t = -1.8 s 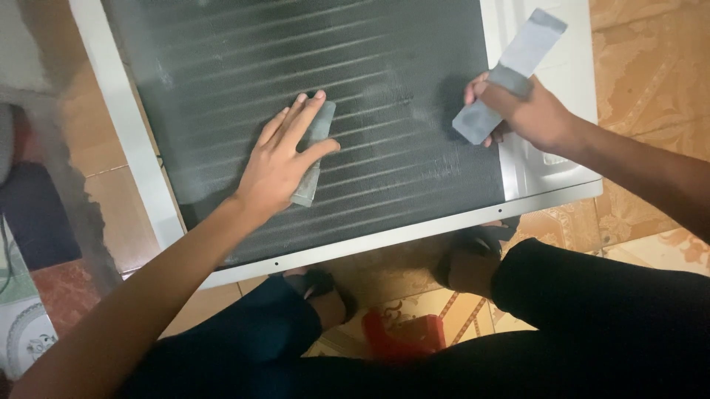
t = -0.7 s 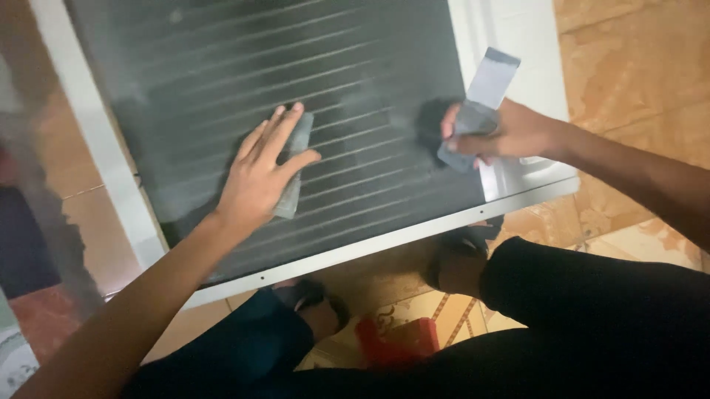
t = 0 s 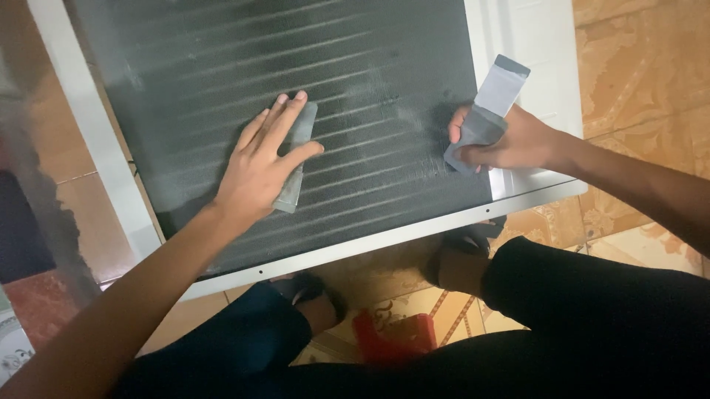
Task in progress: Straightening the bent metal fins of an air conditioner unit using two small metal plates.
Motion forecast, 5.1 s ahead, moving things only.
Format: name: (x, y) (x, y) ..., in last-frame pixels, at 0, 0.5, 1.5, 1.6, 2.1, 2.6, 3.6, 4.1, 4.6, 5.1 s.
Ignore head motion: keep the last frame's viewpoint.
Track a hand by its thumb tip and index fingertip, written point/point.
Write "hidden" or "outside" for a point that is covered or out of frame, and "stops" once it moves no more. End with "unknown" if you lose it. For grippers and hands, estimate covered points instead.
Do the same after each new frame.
metal plate with white label: (486, 114) (486, 115) (481, 143) (478, 155) (479, 171) (480, 172) (482, 145) (481, 149) (476, 132) (494, 128)
right hand: (459, 158)/(452, 150) (458, 160)/(453, 151) (450, 165)/(457, 146) (445, 175)/(455, 150) (439, 192)/(464, 156) (455, 207)/(453, 159) (450, 184)/(458, 155) (447, 183)/(459, 158) (444, 163)/(450, 133) (451, 53)/(493, 13)

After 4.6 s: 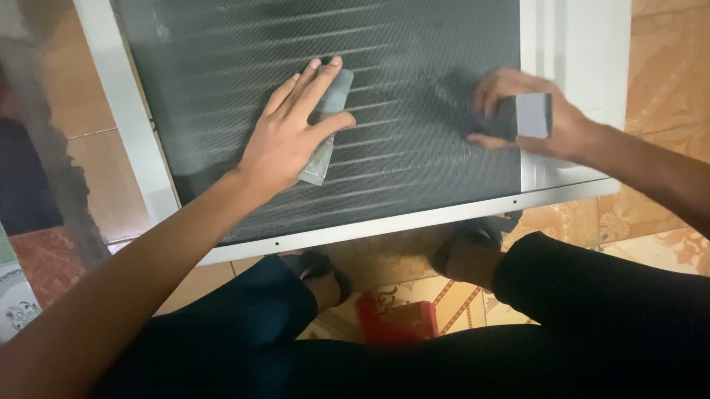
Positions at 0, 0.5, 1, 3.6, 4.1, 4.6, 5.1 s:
plain metal plate: (327, 126) (326, 126) (324, 122) (402, 203) (271, 173) (320, 178) (347, 171)
metal plate with white label: (514, 117) (535, 115) (558, 112) hidden outside (628, 333) (610, 373)
left hand: (326, 118)/(346, 121) (324, 120)/(349, 120) (327, 115)/(347, 112) (383, 223)/(407, 171) (290, 206)/(256, 225) (336, 205)/(329, 180) (334, 194)/(328, 197)
right hand: (475, 148)/(486, 116) (500, 28)/outside (509, 157)/(520, 124) unknown

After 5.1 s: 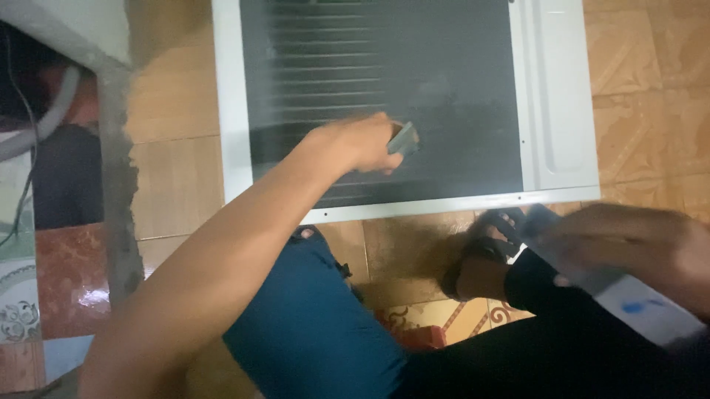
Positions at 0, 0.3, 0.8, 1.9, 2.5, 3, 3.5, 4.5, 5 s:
plain metal plate: (403, 140) (401, 136) (378, 144) (390, 150) stops
metal plate with white label: (616, 290) (540, 177) (494, 158) (484, 138) (476, 163) (476, 165) (476, 166) (476, 159) (495, 138)
left hand: (392, 157)/(385, 162) (405, 151)/(427, 134) (387, 156)/(400, 132) (388, 146)/(412, 134) (389, 141)/(414, 131) (388, 140)/(413, 131) (388, 141)/(413, 131) (388, 143)/(411, 132) (389, 147)/(411, 132)
right hand: (584, 277)/(548, 251) (522, 185)/(511, 180) (487, 172)/(484, 161) (462, 154)/(451, 137) (445, 180)/(459, 151) (446, 181)/(459, 153) (446, 180)/(459, 154) (448, 173)/(465, 153) (468, 166)/(472, 145)

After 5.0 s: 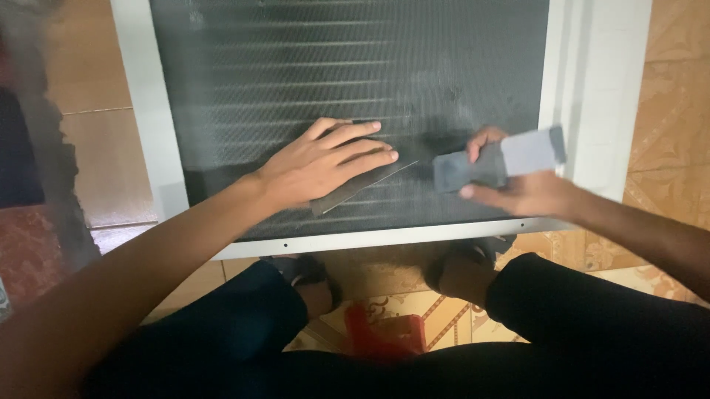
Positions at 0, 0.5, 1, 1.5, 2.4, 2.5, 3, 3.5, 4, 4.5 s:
plain metal plate: (362, 183) (358, 182) (363, 176) (366, 173) (234, 19) (310, 80) (323, 70) (314, 93) (315, 141) (324, 141)
metal plate with white label: (499, 160) (576, 110) (556, 124) (554, 122) (553, 121) (554, 119) (554, 118) (553, 118) (583, 108) (590, 101)
left hand: (363, 172)/(393, 155) (338, 152)/(393, 143) (320, 146)/(399, 144) (338, 151)/(404, 144) (239, 18)/(279, 35) (312, 62)/(336, 51) (330, 63)/(346, 64) (331, 84)/(341, 91) (347, 128)/(373, 88) (347, 120)/(369, 80)
right hand: (461, 191)/(469, 165) (555, 110)/(533, 124) (527, 132)/(514, 138) (529, 126)/(514, 141) (531, 124)/(515, 144) (531, 122)/(515, 143) (529, 121)/(516, 140) (530, 126)/(513, 140) (522, 139)/(543, 111) (534, 137)/(539, 118)

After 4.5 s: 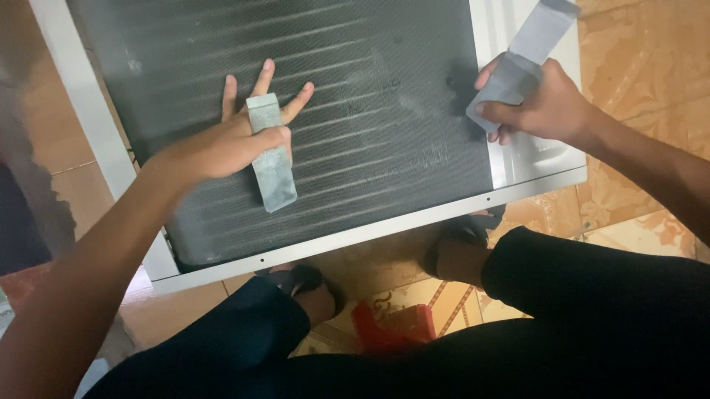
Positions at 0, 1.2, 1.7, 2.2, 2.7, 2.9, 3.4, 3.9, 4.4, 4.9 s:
left hand: (286, 129)/(305, 86) (283, 127)/(307, 90) (285, 127)/(307, 90) (284, 127)/(307, 91) (285, 126)/(310, 100) (284, 125)/(308, 96) (284, 124)/(308, 95) (285, 125)/(314, 111) (284, 125)/(314, 112) (284, 124)/(311, 102)

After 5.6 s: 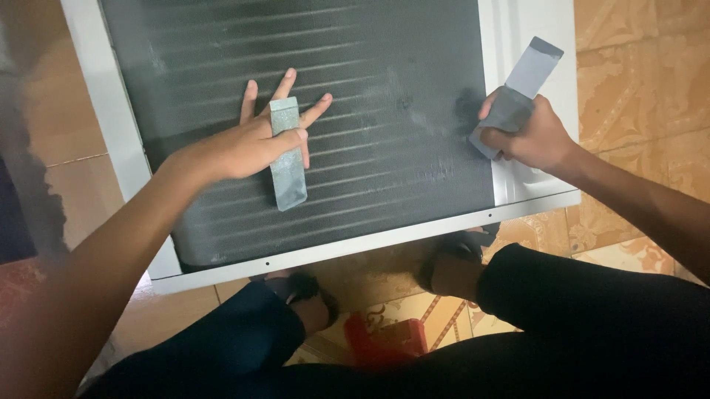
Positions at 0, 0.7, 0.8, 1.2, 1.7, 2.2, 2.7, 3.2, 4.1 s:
metal plate with white label: (516, 98) (481, 134) (478, 136) (476, 136) (474, 138) (474, 139) (454, 163) (457, 164) outside
left hand: (303, 134)/(329, 115) (304, 133)/(328, 113) (305, 133)/(328, 117) (303, 134)/(328, 115) (304, 133)/(328, 106) (304, 134)/(328, 108) (306, 133)/(327, 107) (303, 133)/(330, 120) (302, 130)/(330, 135)
right hand: (481, 133)/(482, 120) (448, 168)/(449, 154) (446, 168)/(447, 155) (445, 170)/(444, 155) (444, 168)/(444, 155) (443, 164)/(448, 151) (425, 187)/(445, 158) (421, 188)/(445, 147) (407, 3)/outside

